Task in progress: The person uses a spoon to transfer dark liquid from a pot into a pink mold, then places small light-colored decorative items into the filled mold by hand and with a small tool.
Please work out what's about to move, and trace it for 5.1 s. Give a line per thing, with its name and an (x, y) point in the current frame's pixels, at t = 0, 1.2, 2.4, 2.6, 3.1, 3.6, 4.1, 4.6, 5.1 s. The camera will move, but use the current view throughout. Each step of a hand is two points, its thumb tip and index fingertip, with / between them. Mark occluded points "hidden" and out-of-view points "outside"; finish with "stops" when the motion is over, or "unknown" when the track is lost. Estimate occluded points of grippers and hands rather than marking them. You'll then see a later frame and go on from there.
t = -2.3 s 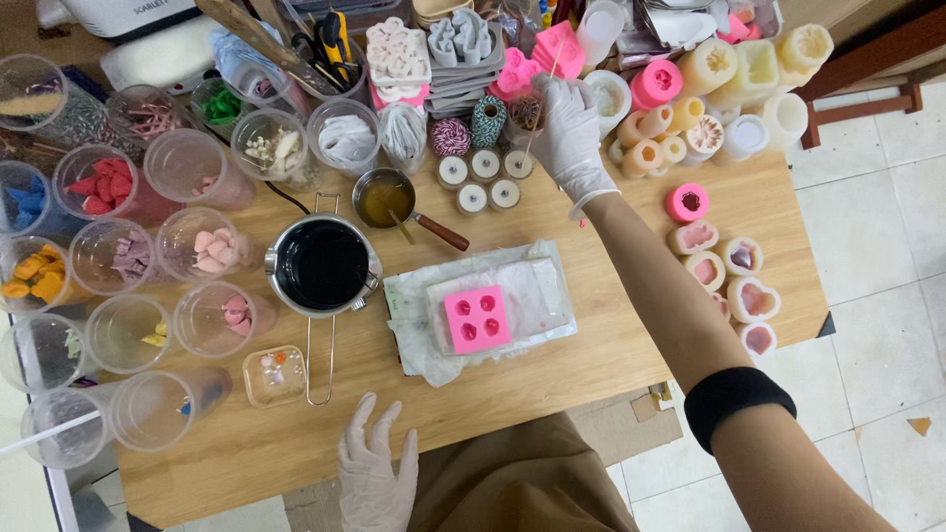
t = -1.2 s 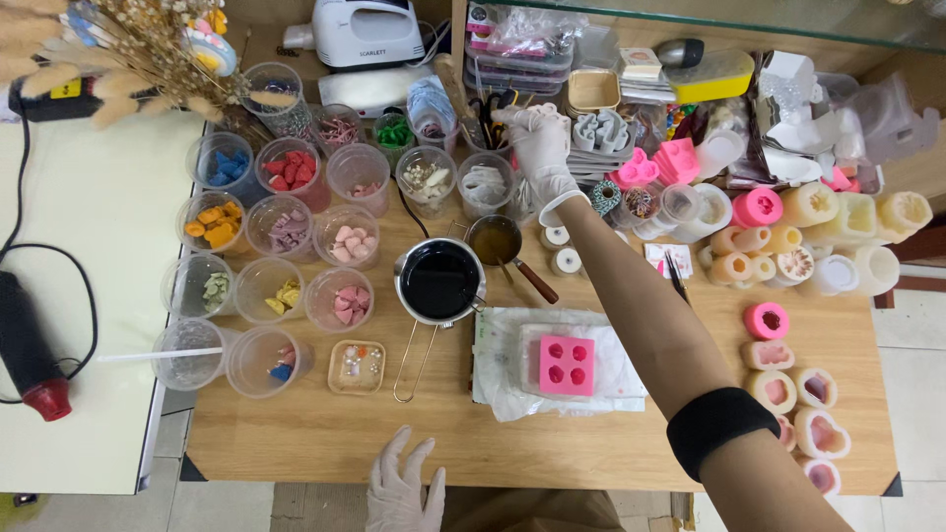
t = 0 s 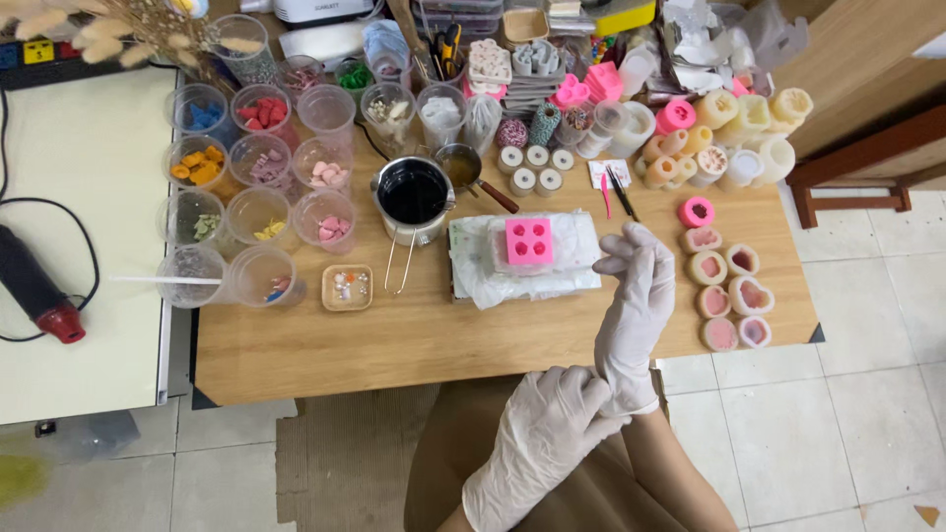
steel melting pot with wire handle: (412, 194) (408, 188) (523, 275) (518, 275) (520, 270) (520, 271) (514, 272) (496, 249) (467, 232)
small metal spoon: (446, 205) (446, 205) (524, 263) (519, 273) (531, 273) (532, 251) (525, 264) (506, 235) (486, 230)
left hand: (625, 423)/(598, 390) (389, 233)/(418, 256) (490, 342)/(516, 383) (486, 343)/(515, 384) (485, 341)/(513, 381) (486, 342)/(512, 382) (483, 340)/(507, 384) (467, 316)/(492, 358) (440, 292)/(466, 332)
right hand: (646, 251)/(630, 232) (710, 269)/(689, 270) (547, 252)/(539, 245) (550, 273)/(538, 260) (567, 266)/(563, 258) (574, 251)/(569, 246) (580, 228)/(571, 237) (565, 196)/(556, 205) (539, 192)/(531, 200)

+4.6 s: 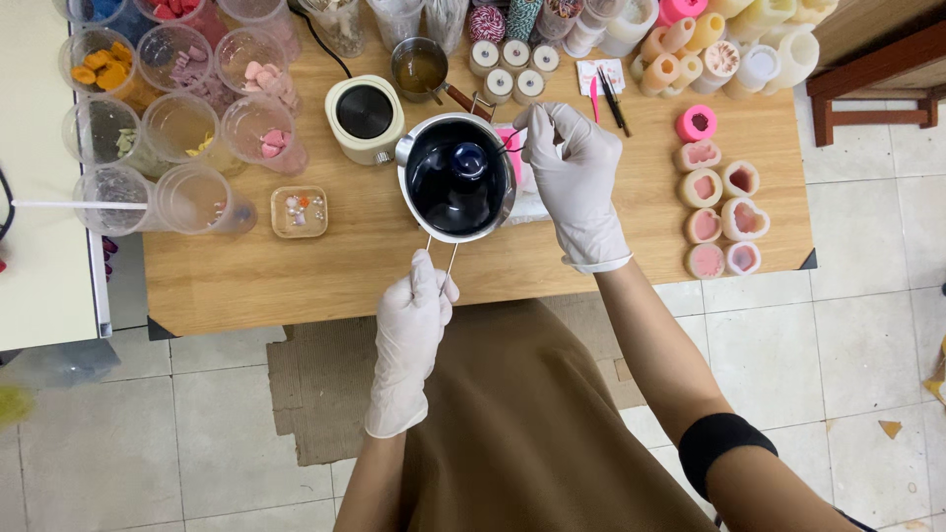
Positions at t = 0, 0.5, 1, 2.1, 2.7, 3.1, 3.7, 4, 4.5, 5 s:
steel melting pot with wire handle: (457, 177) (424, 157) (438, 156) (419, 165) (420, 167) (420, 167) (424, 162) (435, 160) stops
small metal spoon: (469, 160) (447, 156) (459, 159) (493, 157) (499, 153) (500, 150) (490, 141) (462, 156) (466, 169) (466, 161)
left hand: (422, 256)/(452, 300) (393, 228)/(425, 272) (408, 223)/(436, 267) (392, 226)/(422, 270) (393, 228)/(422, 271) (392, 228)/(422, 270) (394, 225)/(424, 269) (404, 226)/(432, 271) stops
right hand: (533, 111)/(523, 123) (502, 106)/(494, 116) (510, 110)/(502, 121) (551, 117)/(543, 129) (545, 125)/(541, 131) (530, 147)/(529, 144) (547, 114)/(539, 121) (494, 137)/(495, 136) (510, 128)/(505, 137) (521, 116)/(513, 127)

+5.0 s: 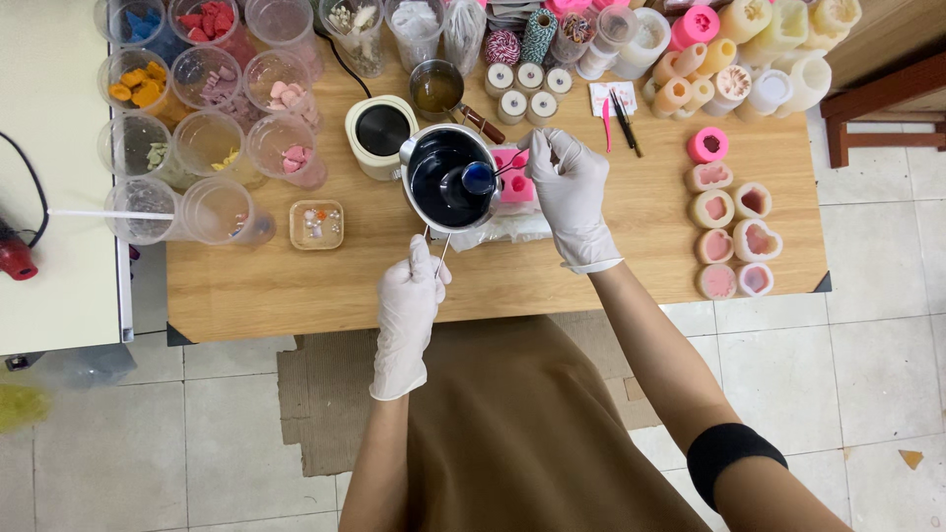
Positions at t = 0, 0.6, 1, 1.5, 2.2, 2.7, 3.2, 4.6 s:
small metal spoon: (477, 177) (501, 172) (504, 171) (503, 167) (477, 173) (478, 181) (503, 171) (475, 180)
right hand: (531, 136)/(523, 146) (556, 134)/(546, 146) (547, 144)/(544, 147) (527, 174)/(526, 169) (514, 155)/(515, 153) (532, 140)/(524, 150) (555, 143)/(548, 151) (517, 160)/(516, 163)

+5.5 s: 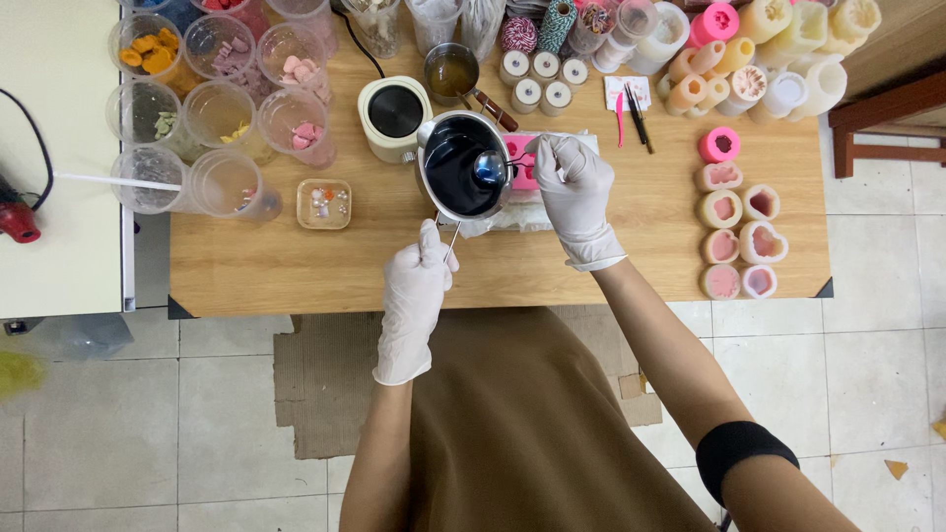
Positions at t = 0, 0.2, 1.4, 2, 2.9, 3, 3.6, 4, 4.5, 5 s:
steel melting pot with wire handle: (464, 166) (463, 166) (441, 168) (458, 166) (478, 157) (480, 156) (475, 154) (466, 149) (455, 152) (450, 157)
small metal spoon: (489, 167) (493, 165) (516, 154) (489, 154) (504, 154) (504, 153) (497, 143) (488, 143) (515, 141) (522, 141)
right hand: (541, 144)/(535, 147) (550, 137)/(542, 143) (560, 141)/(558, 145) (556, 121)/(547, 130) (567, 115)/(558, 127) (564, 114)/(556, 125) (557, 100)/(553, 99) (545, 101)/(542, 119) (578, 100)/(567, 110) (577, 106)/(571, 112)

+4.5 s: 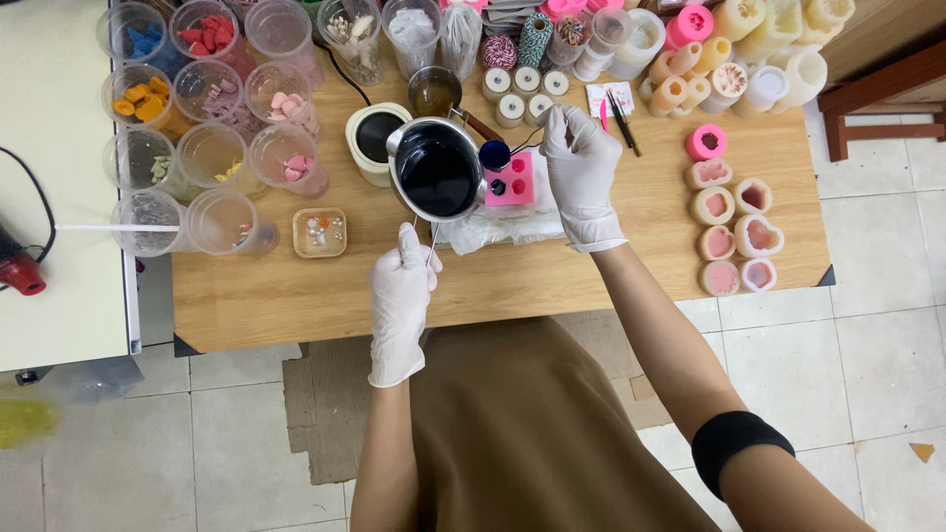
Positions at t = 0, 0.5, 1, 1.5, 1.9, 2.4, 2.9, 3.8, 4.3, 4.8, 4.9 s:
small metal spoon: (494, 154) (501, 153) (504, 146) (500, 142) (481, 153) (466, 171) (470, 165) (500, 151) (503, 145) stops
right hand: (550, 110)/(542, 120) (551, 116)/(546, 122) (545, 121)/(546, 124) (521, 149)/(525, 145) (532, 119)/(528, 126) (500, 141)/(500, 149) (525, 117)/(519, 131) (549, 114)/(544, 122) (537, 124)/(542, 128) (521, 142)/(529, 145) (536, 122)/(544, 130)

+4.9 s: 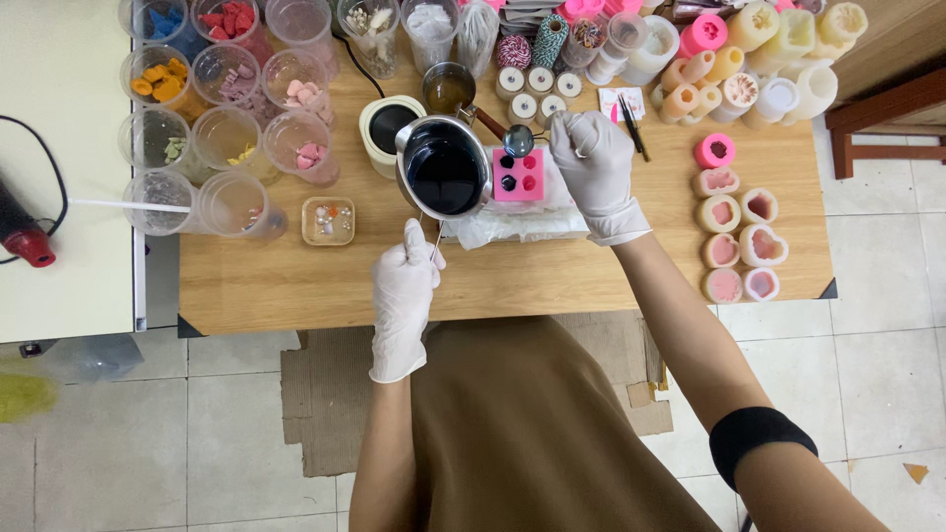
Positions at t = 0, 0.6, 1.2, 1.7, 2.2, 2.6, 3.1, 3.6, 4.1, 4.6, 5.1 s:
steel melting pot with wire handle: (443, 167) (470, 161) (490, 164) (497, 161) (492, 160) (477, 160) (455, 161) (457, 161) (458, 161) (475, 158) (485, 160)
small metal spoon: (517, 140) (493, 159) (508, 168) (516, 163) (516, 158) (524, 151) (537, 150) (542, 145) (540, 144) (510, 149) (502, 161)
left hand: (412, 222)/(438, 269) (437, 223)/(459, 271) (456, 221)/(473, 273) (461, 218)/(477, 270) (456, 215)/(475, 265) (441, 214)/(463, 262) (421, 214)/(445, 261) (425, 216)/(448, 265) (426, 216)/(448, 265) (439, 215)/(460, 265) (450, 216)/(470, 266)
right hand: (551, 120)/(559, 129) (528, 140)/(529, 142) (557, 129)/(552, 140) (568, 120)/(561, 130) (573, 113)/(566, 127) (587, 109)/(575, 120) (590, 111)/(582, 123) (581, 118)/(582, 122) (554, 138)/(564, 141) (554, 114)/(559, 121) (537, 137)/(540, 141)

